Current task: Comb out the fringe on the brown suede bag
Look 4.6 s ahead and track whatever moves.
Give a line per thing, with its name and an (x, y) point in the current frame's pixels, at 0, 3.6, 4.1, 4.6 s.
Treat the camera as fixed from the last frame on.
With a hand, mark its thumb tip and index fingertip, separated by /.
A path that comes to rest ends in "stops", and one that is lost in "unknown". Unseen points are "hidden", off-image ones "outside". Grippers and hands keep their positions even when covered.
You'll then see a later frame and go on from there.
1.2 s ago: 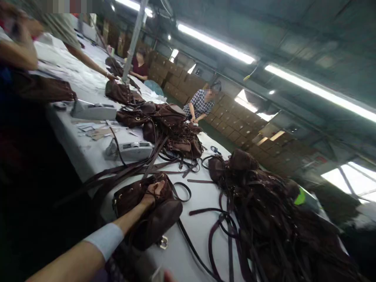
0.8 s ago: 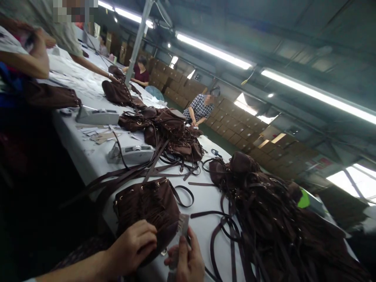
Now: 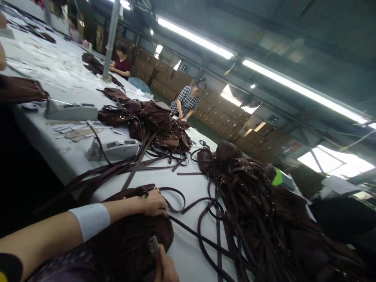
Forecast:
brown suede fringed bag: (134, 235) (142, 209) (154, 197) (161, 175)
small grey comb: (154, 248) hidden (184, 205) (182, 199)
left hand: (167, 215)/(161, 213) (172, 170)/(165, 171) (181, 171)/(174, 171) (182, 153)/(175, 156)

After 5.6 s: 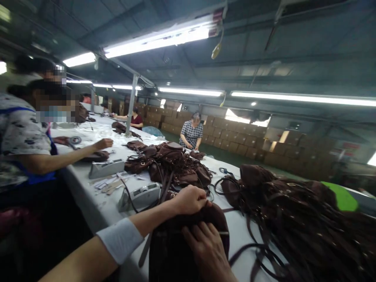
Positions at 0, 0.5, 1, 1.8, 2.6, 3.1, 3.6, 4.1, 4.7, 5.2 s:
brown suede fringed bag: (185, 243) (189, 233) (180, 258) (183, 250) (184, 251) (183, 266) (183, 266) (181, 271) (182, 264) (175, 252)
small grey comb: (203, 233) (197, 261) outside outside outside outside (199, 271) (167, 258) (168, 271) outside
left hand: (204, 200)/(203, 204) (198, 191)/(194, 194) (193, 198)/(192, 195) (191, 245)/(184, 258) (173, 231)/(173, 246) (171, 281)/outside outside (159, 243)/(154, 222) (176, 225)/(176, 218) (168, 240)/(171, 259)

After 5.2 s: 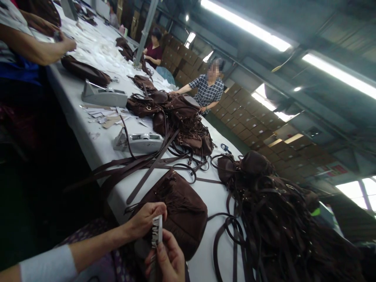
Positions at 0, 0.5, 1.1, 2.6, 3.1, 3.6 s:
brown suede fringed bag: (172, 216) (172, 216) (172, 216) (175, 222) (175, 225) (171, 219)
small grey comb: (157, 237) (148, 238) (159, 231) (203, 234) (190, 250) (174, 269)
left hand: (166, 202)/(164, 216) (170, 187)/(165, 197) (164, 240)/(159, 250) (179, 184)/(176, 177) (177, 185)/(178, 188) (172, 176)/(167, 163)
right hand: (161, 239)/(154, 230) (154, 252)/(156, 224) (159, 252)/(163, 230) (217, 237)/(208, 226) unknown

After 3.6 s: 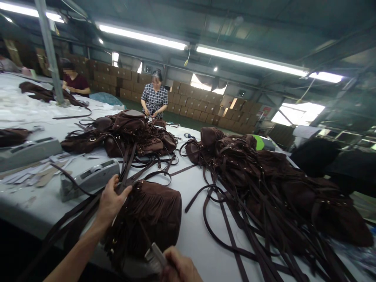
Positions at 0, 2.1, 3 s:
brown suede fringed bag: (146, 222) (134, 234) (134, 234)
small grey comb: (157, 258) hidden (148, 231)
left hand: (131, 186)/(123, 178) (130, 238)/(129, 248) (144, 226)/(142, 239)

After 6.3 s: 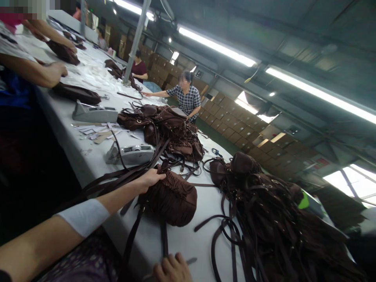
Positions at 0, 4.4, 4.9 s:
brown suede fringed bag: (169, 198) (162, 175) (166, 198)
left hand: (169, 174)/(169, 179) (156, 180)/(159, 169) unknown

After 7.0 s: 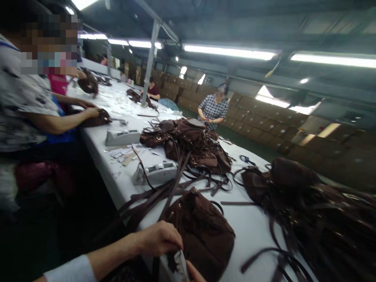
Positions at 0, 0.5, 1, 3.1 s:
brown suede fringed bag: (199, 233) (199, 233) (196, 235) (190, 236)
small grey comb: hidden hidden (201, 257) (177, 245)

